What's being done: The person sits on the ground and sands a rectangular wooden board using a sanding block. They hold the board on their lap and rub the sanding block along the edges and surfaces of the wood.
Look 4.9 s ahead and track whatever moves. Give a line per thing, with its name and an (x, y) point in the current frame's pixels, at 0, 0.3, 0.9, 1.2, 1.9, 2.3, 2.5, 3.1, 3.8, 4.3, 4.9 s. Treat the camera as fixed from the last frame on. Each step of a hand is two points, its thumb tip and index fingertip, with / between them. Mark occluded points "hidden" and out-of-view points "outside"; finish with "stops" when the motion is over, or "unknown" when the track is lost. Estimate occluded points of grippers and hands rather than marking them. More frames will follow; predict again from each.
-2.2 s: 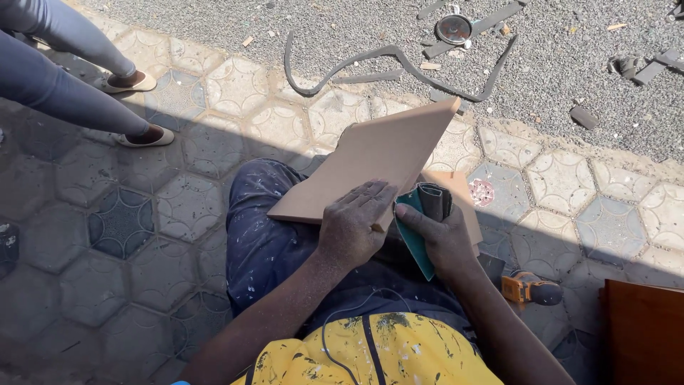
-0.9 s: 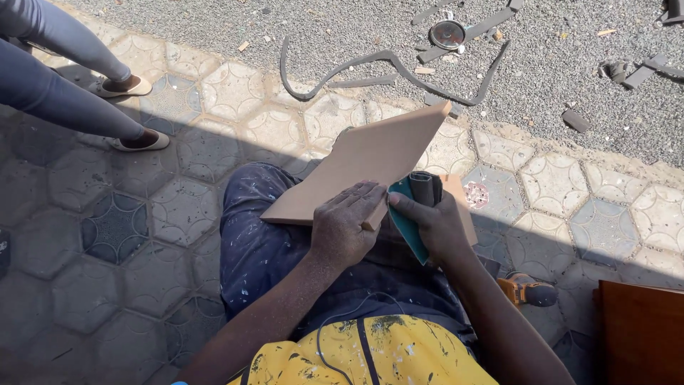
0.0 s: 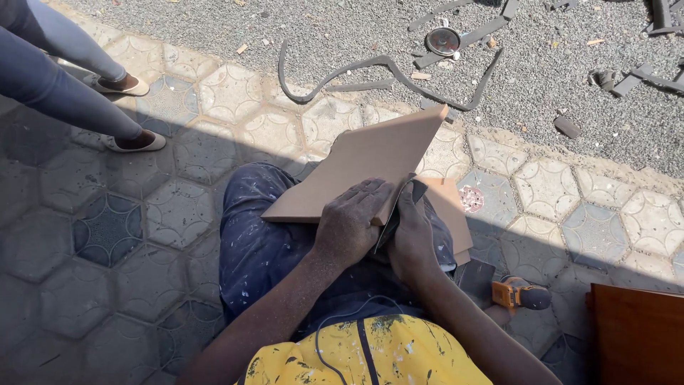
notched wooden board: (359, 166) (354, 166) (352, 167) (350, 164) (352, 166) (366, 152) (368, 162) (374, 167) (381, 158) (380, 159) (386, 159)
green and black sandpaper block: (400, 209) (422, 154) (420, 178) (435, 149) (417, 200) (446, 176) (446, 165) (463, 163) (458, 164) (456, 160) (439, 190)
left hand: (375, 211)/(392, 186) (378, 207)/(389, 182) (380, 197)/(387, 176) (382, 202)/(390, 179) (397, 197)/(401, 177) (375, 192)/(384, 172) (376, 183)/(383, 179) (435, 196)/(425, 193) (428, 199)/(418, 161) (418, 183)/(419, 160) (421, 187)/(438, 172)
right hand: (405, 183)/(391, 187) (428, 134)/(417, 144) (403, 163)/(416, 173) (423, 136)/(435, 146) (401, 195)/(407, 188) (438, 169)/(443, 165) (431, 157)/(442, 146) (461, 152)/(472, 147) (446, 149)/(462, 150) (451, 139)/(458, 151) (414, 198)/(447, 186)

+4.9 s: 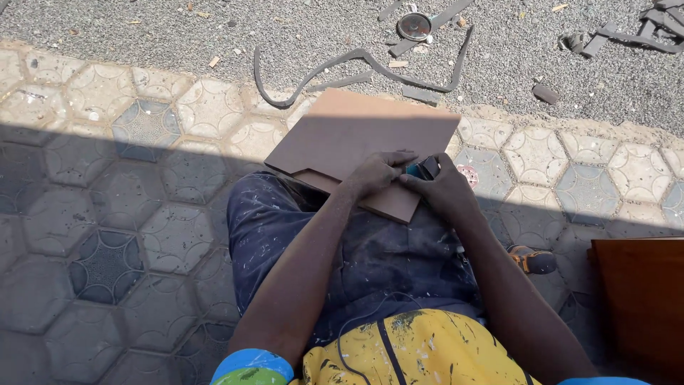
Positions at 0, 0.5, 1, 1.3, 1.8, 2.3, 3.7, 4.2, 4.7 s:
notched wooden board: (364, 149) (357, 154) (348, 155) (350, 147) (303, 179) (308, 202) stops
green and black sandpaper block: (421, 171) (429, 170) (451, 149) (407, 153) (405, 154) (441, 164) (418, 155) (446, 143) (416, 176)
left hand: (403, 170)/(418, 154) (357, 218)/(354, 173) (334, 180)/(340, 171) (332, 174)/(342, 163) (325, 182)/(330, 174) (372, 206)/(356, 196) (374, 198)/(363, 188) (368, 192)/(362, 193) (358, 193)/(357, 195)
right hand: (399, 182)/(428, 166) (401, 177)/(424, 160) (427, 153)/(464, 142) (380, 177)/(409, 131) (375, 158)/(399, 138) (427, 163)/(438, 142) (416, 141)/(434, 137) (448, 124)/(446, 137) (404, 156)/(424, 154)

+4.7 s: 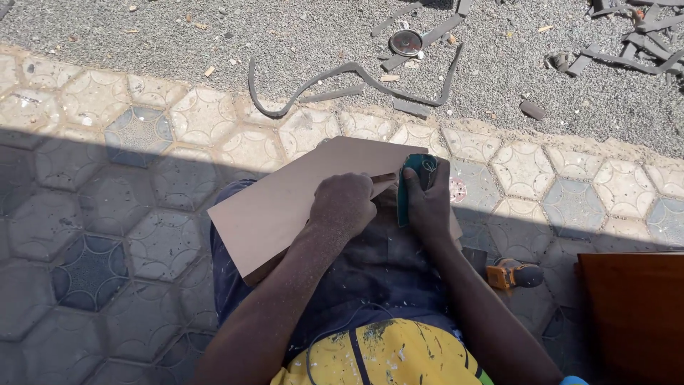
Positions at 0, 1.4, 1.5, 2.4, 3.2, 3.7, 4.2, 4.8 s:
green and black sandpaper block: (415, 183) (426, 164) (429, 174) (413, 166) (430, 152) (431, 141) (420, 166) (431, 165)
left hand: (359, 198)/(358, 200) (356, 206)/(358, 207) (357, 207)/(357, 210) (362, 204)/(358, 200) (358, 204)/(357, 200) (364, 198)/(362, 198) (361, 195)/(363, 199) (322, 240)/(322, 235)
right hand: (404, 164)/(423, 162) (432, 146)/(420, 159) (432, 149)/(420, 162) (417, 147)/(430, 154) (427, 137)/(442, 137) (432, 128)/(450, 126) (411, 149)/(421, 146) (428, 146)/(433, 153)

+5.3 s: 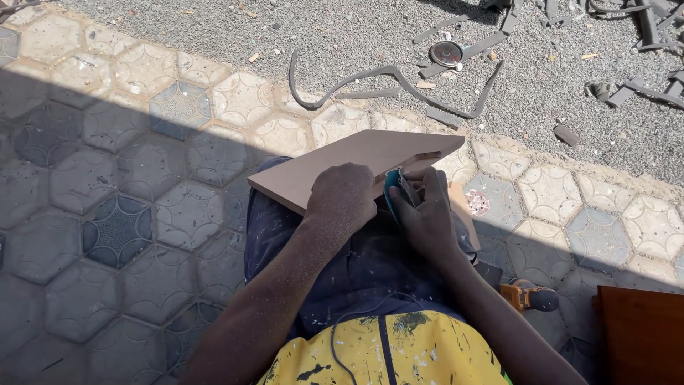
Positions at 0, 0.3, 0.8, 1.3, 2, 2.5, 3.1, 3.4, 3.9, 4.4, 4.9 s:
notched wooden board: (351, 169) (350, 169) (351, 166) (343, 157) (373, 167) (367, 151) (363, 159) (372, 159) (372, 181) (384, 183) (382, 186)
green and black sandpaper block: (400, 192) (437, 170) (418, 170) (437, 140) (468, 173) (460, 183) (437, 186) (450, 193) (439, 194) (452, 185) (436, 223)
left hand: (361, 194)/(357, 200) (364, 184)/(358, 192) (358, 197)/(355, 196) (373, 184)/(369, 160) (447, 182)/(437, 179) (415, 171)/(394, 151) (413, 196)/(386, 165) (414, 194)/(385, 162) (412, 209)/(406, 176) (410, 216)/(416, 186) (422, 222)/(420, 201)
right hand: (388, 189)/(405, 176) (425, 161)/(438, 140) (406, 157)/(407, 162) (438, 127)/(451, 128) (458, 152)/(458, 149) (455, 171)/(453, 176) (433, 176)/(444, 175) (446, 176)/(435, 184) (432, 173)/(427, 184) (441, 171)/(458, 174) (429, 224)/(432, 198)

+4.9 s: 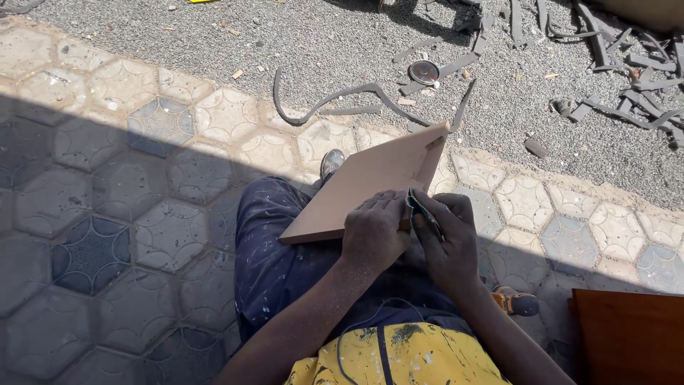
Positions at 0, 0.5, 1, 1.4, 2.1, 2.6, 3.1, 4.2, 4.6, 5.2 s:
green and black sandpaper block: (423, 215) (423, 218) (436, 200) (433, 199) (431, 204) (430, 196) (423, 201) (431, 187) (419, 207) (412, 210)
left hand: (408, 217)/(406, 198) (398, 205)/(399, 190) (401, 214)/(404, 195) (394, 207)/(400, 193) (394, 204)/(399, 187) (393, 207)/(398, 191) (392, 205)/(394, 188) (397, 210)/(396, 186) (394, 216)/(399, 189) (401, 207)/(399, 193)
right hand: (416, 216)/(418, 192) (409, 211)/(419, 205) (417, 187)/(430, 201) (407, 196)/(422, 207) (413, 193)/(420, 204) (413, 184)/(421, 198) (406, 190)/(412, 199) (426, 172)/(417, 180) (410, 180)/(426, 184) (403, 193)/(423, 190)

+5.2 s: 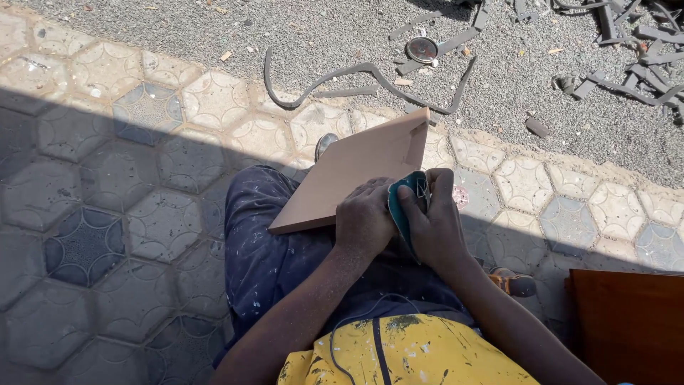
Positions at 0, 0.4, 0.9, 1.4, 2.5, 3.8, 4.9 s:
notched wooden board: (354, 173) (354, 176) (357, 177) (355, 176) (365, 182) (322, 194) (362, 137)
green and black sandpaper block: (409, 203) (416, 194) (421, 172) (415, 183) (448, 137) (387, 117) (462, 113)
left hand: (398, 199)/(396, 184) (387, 197)/(394, 180) (383, 199)/(390, 178) (383, 196)/(389, 174) (416, 204)/(413, 197) (375, 117)/(344, 123) (439, 69)/(395, 107)
right hand: (399, 186)/(420, 182) (410, 168)/(419, 182) (416, 143)/(419, 160) (419, 152)/(411, 165) (446, 131)/(452, 138) (381, 109)/(390, 106) (464, 96)/(448, 100)

